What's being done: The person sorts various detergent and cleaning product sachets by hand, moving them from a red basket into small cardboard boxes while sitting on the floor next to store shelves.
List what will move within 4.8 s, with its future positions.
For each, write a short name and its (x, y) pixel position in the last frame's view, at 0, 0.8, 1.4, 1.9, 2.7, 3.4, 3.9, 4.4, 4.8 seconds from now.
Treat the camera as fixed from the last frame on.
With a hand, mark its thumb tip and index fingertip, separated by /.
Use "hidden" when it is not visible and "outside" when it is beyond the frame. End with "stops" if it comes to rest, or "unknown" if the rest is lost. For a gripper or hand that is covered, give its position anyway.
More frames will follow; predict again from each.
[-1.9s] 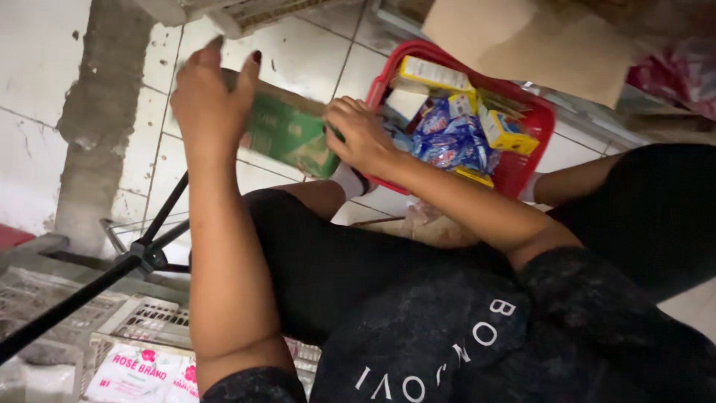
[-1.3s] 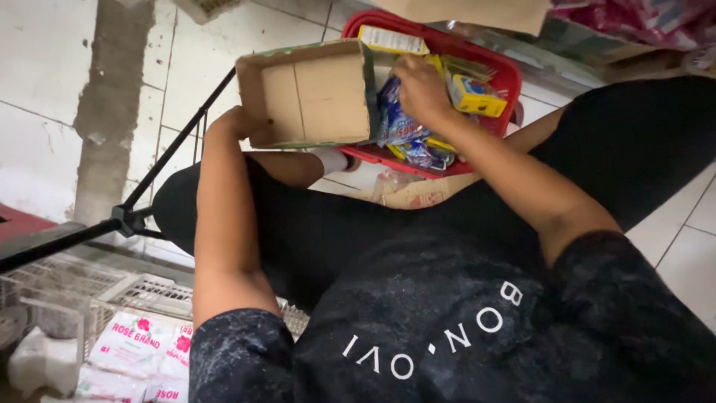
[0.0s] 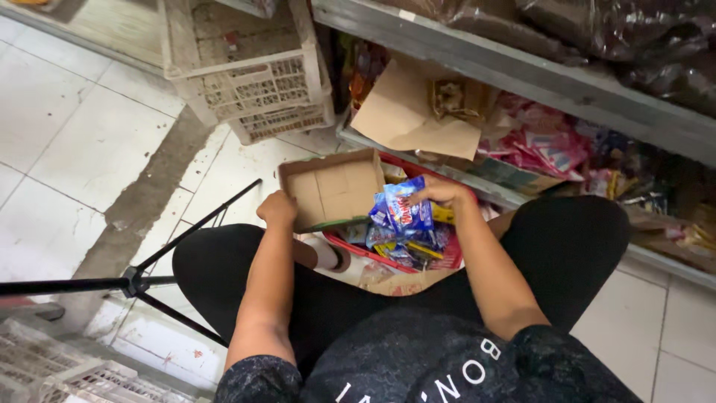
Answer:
small green cardboard box: (332, 190) (314, 179) (314, 179) (314, 179) (329, 184) (322, 185) (326, 187) stops
bunch of blue Wings sachets: (403, 208) (363, 179) (362, 180) (361, 180) (296, 180) stops
blue Wings detergent sachet: hidden hidden hidden hidden hidden (395, 230) (369, 185) (318, 182) (318, 182)
blue Wings detergent sachet: hidden hidden hidden hidden hidden (388, 196) (388, 196) (412, 213) (377, 188)
left hand: (295, 198)/(283, 199) (348, 178)/(347, 178) (347, 177)/(340, 174) (314, 157)/(301, 154) (277, 190)/(274, 195) (259, 175)/(256, 176) unknown
right hand: (412, 203)/(402, 196) (363, 186)/(361, 176) (359, 189)/(356, 176) (362, 186)/(359, 174) (408, 176)/(404, 172) (398, 232)/(402, 216) (392, 184)/(395, 186) (410, 237)/(407, 227) (397, 182)/(398, 174)

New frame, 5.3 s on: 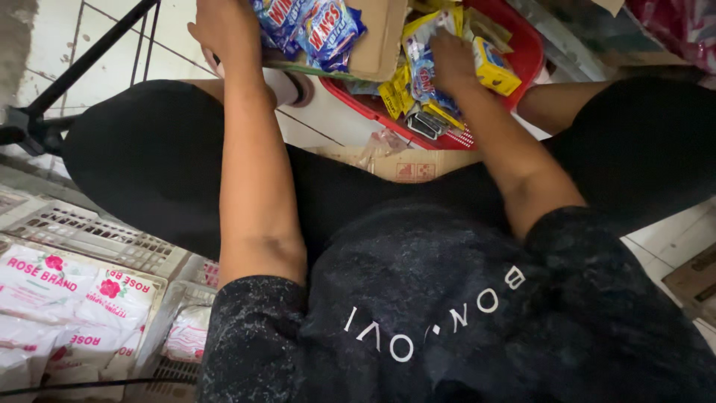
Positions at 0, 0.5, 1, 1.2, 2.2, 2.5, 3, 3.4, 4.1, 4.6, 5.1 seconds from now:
small green cardboard box: (330, 31) (333, 27) (325, 23) (332, 27) (313, 8) (313, 5) (314, 8) (315, 8) (313, 12) (319, 14) (330, 21)
blue Wings detergent sachet: (428, 78) (450, 95) (334, 15) stops
small yellow carton: (494, 67) (494, 67) (494, 67) (494, 67) (494, 67) (494, 67) (484, 28) (435, 65) (438, 47) stops
crumpled strip of blue sachets: hidden hidden (453, 85) (453, 85) (453, 85) (453, 85) (453, 85) (453, 85) (451, 95) (473, 102) (471, 73)
left hand: outside outside outside outside (232, 2)/(229, 6) outside/(231, 8) (231, 2)/(232, 9) outside/(233, 8) (232, 4)/(230, 12) (236, 5)/(234, 9) (241, 10)/(243, 14)
right hand: (438, 72)/(435, 46) (452, 98)/(444, 82) (394, 2)/outside (425, 48)/(418, 47) (434, 92)/(448, 85) (423, 106)/(429, 99) (481, 55)/(488, 33) (452, 59)/(451, 61) (431, 79)/(469, 47) (463, 80)/(464, 56) (476, 55)/(457, 19)

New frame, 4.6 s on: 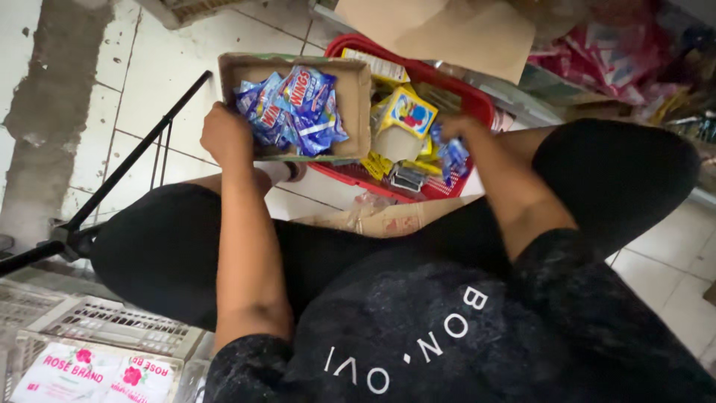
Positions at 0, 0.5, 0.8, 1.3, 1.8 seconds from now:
small green cardboard box: (296, 109) (310, 109) stops
crumpled strip of blue sachets: (450, 154) (431, 139) (310, 113) (315, 113) (332, 110)
left hand: (227, 111)/(227, 113) (233, 112)/(235, 114) (238, 115)/(238, 114) stops
right hand: (436, 136)/(435, 116) (433, 125)/(413, 97) (341, 98)/(307, 78) (342, 135)/(326, 113) (358, 125)/(344, 114)

